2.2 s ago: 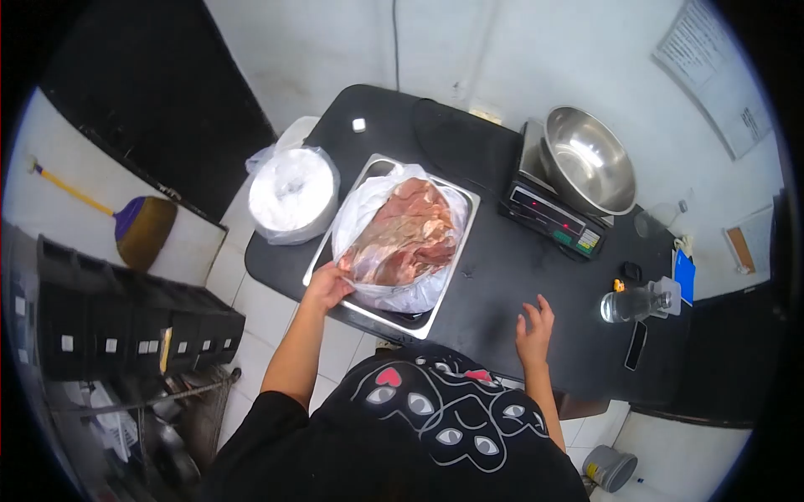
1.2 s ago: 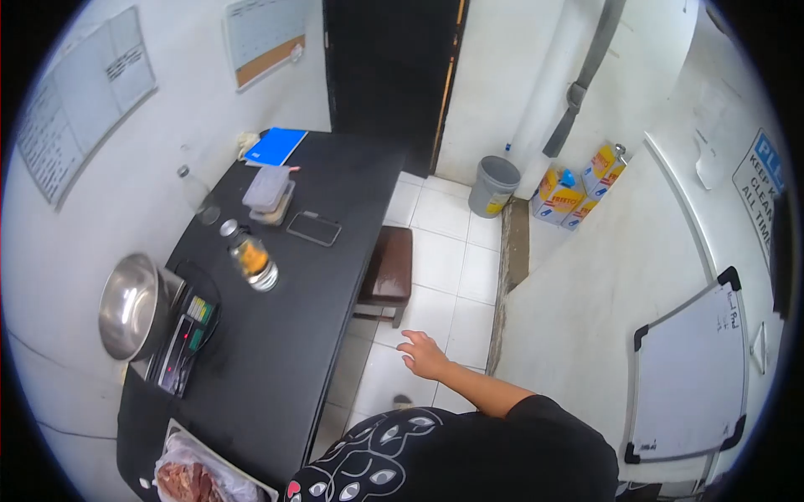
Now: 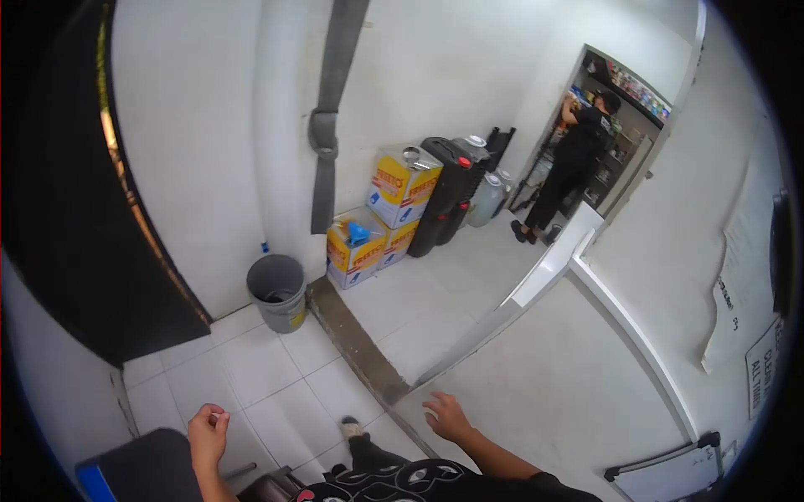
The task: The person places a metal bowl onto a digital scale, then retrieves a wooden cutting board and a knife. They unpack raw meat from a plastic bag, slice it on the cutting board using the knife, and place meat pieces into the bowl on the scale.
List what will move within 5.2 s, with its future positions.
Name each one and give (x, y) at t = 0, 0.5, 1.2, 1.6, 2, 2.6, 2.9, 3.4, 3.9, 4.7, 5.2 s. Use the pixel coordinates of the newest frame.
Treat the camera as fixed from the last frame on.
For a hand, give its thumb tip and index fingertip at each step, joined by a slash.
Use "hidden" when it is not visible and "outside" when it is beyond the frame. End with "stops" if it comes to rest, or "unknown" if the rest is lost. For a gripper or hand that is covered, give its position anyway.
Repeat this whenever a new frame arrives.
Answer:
left hand: (224, 417)/(220, 417) (227, 323)/(225, 324) (363, 321)/(362, 318) (482, 454)/(483, 449) outside unknown
right hand: (426, 416)/(424, 405) (393, 329)/(392, 320) (410, 418)/(419, 412) outside outside outside unknown

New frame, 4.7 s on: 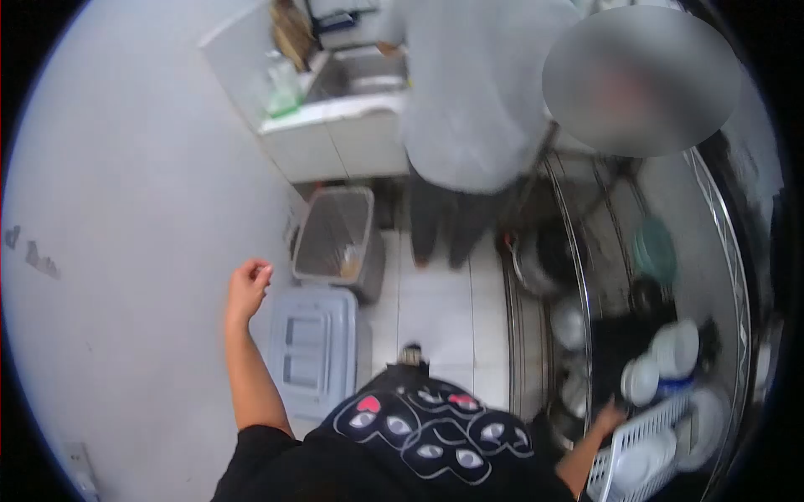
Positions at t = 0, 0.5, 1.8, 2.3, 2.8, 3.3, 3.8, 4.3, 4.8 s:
wooden cutting board: (293, 36) (293, 36) (294, 36) (295, 33) (287, 25) (288, 15) (293, 38) (385, 160) (563, 303)
kitchen knife with gray handle: hidden hidden hidden hidden hidden hidden hidden (491, 437) (467, 476)
left hand: (269, 267)/(268, 269) (286, 79)/(281, 84) (282, 28)/(273, 32) (287, 26)/(281, 30) (279, 25)/(271, 28) (282, 9)/(274, 14) (263, 19)/(255, 23) (357, 91)/(363, 82) (564, 250)/(582, 254)
right hand: (611, 397)/(622, 409) (584, 269)/(598, 275) (532, 197)/(546, 203) (531, 206)/(544, 210) (535, 226)/(547, 228) (535, 251)/(545, 252) (520, 369)/(528, 371) (476, 442)/(475, 441) (442, 473)/(450, 475)

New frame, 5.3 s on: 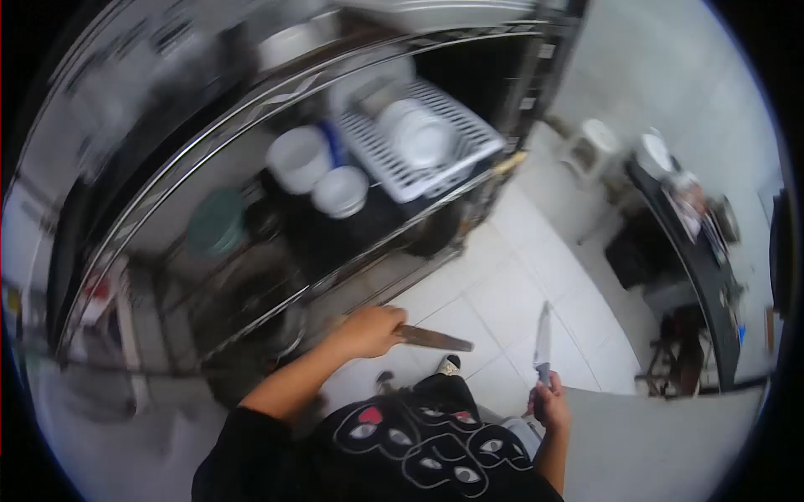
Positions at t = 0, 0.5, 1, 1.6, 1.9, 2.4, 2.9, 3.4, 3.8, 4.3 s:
wooden cutting board: (408, 334) (560, 272) (643, 266) (694, 284) (695, 273) stops
kitchen knife with gray handle: (543, 351) (627, 351) (674, 341) (708, 346) (721, 343) (723, 296) (709, 272) (703, 270) stops
large slab of raw meat: (687, 197) (687, 197) (687, 197) (687, 197) (687, 197) (687, 197) (689, 202) (688, 202) (697, 203) (709, 195)
left hand: (401, 341)/(394, 327) (562, 267)/(560, 255) (644, 231)/(642, 232) (696, 263)/(693, 263) (696, 262)/(691, 263) (705, 197)/(703, 194) (700, 200)/(688, 188) (697, 202)/(689, 190) (703, 199)/(700, 188) (712, 191)/(713, 182)
right hand: (539, 383)/(541, 374) (618, 374)/(619, 370) (661, 354)/(663, 356) (701, 348)/(702, 352) (714, 346)/(715, 350) (721, 305)/(721, 306) (710, 284)/(710, 282) stops

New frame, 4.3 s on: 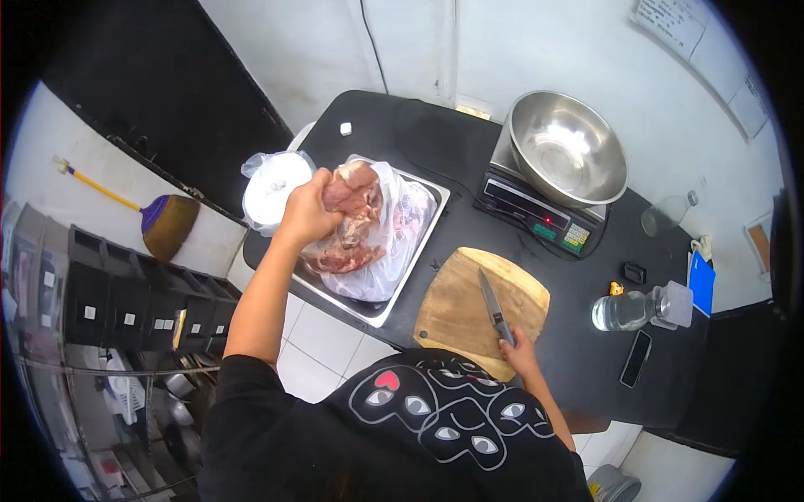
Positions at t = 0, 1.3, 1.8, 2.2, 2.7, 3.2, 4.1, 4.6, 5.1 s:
kitchen knife with gray handle: (495, 309) (499, 313) (506, 310) (505, 311) (501, 309) (501, 308) (505, 311) (550, 323) (569, 358)
large slab of raw meat: (348, 218) (597, 76) (603, 154) (578, 167) (574, 156) (579, 159) (606, 111) (620, 196) (514, 317)
left hand: (338, 212)/(329, 184) (581, 34)/outside (603, 135)/(606, 115) (580, 149)/(581, 125) (566, 139)/(571, 121) (558, 171)/(568, 151) (602, 68)/(615, 68) (618, 121)/(643, 122) (475, 323)/(490, 316)
right hand: (502, 342)/(505, 331) (503, 343)/(507, 333) (507, 345)/(513, 333) (507, 343)/(512, 332) (505, 341)/(509, 331) (506, 342)/(511, 331) (505, 343)/(511, 330) (538, 359)/(545, 347) (549, 392)/(559, 382)

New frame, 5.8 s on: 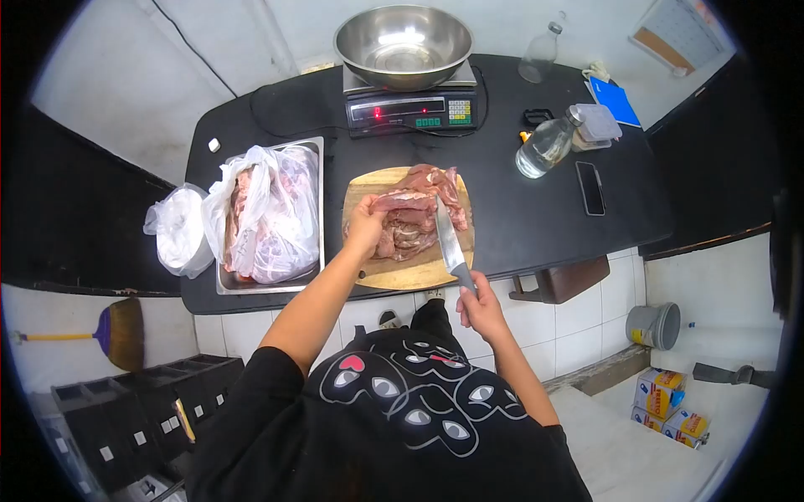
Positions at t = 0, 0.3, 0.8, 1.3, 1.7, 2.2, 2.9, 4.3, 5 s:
kitchen knife with gray handle: (452, 248) (459, 247) (463, 249) (433, 242) (421, 243) (406, 248) (388, 259) (393, 280) (442, 247)
large slab of raw meat: (412, 212) (419, 212) (417, 211) (419, 209) (413, 209) (412, 207) (408, 205) (418, 197) (418, 197)
small strip of raw meat: hidden hidden hidden hidden hidden hidden (374, 176) (314, 224) (334, 201)
left hand: (391, 209)/(387, 201) (407, 222)/(410, 188) (421, 204)/(418, 192) (418, 197)/(418, 186) (412, 195)/(413, 180) (400, 185)/(399, 165) (388, 165)/(383, 143) (282, 200)/(299, 203) (309, 187)/(330, 184)
right hand: (463, 289)/(463, 275) (466, 283)/(465, 273) (475, 288)/(470, 279) (440, 268)/(436, 260) (423, 268)/(424, 258) (411, 273)/(410, 264) (393, 280)/(395, 271) (416, 295)/(416, 287) (469, 272)/(468, 261)

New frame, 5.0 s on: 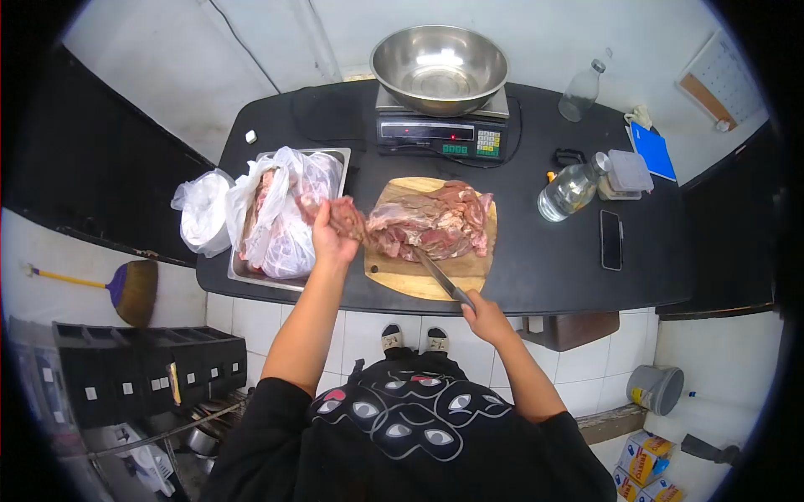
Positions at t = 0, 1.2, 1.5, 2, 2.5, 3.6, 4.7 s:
kitchen knife with gray handle: (442, 277) (371, 239) (411, 281) (485, 262) (483, 241) (468, 244) (505, 281)
small strip of raw meat: (340, 217) (307, 261) (275, 231) (292, 107) (212, 150) (258, 196) (258, 196)
left hand: (320, 200)/(340, 200) (290, 243)/(295, 247) (274, 218)/(276, 207) (289, 99)/(275, 58) (205, 142)/(202, 117) (335, 209)/(337, 191) (455, 233)/(483, 200)
right hand: (463, 307)/(466, 296) (392, 266)/(398, 255) (433, 311)/(440, 301) (499, 297)/(505, 287) (506, 274)/(508, 263) (479, 280)/(486, 269) (512, 312)/(519, 307)

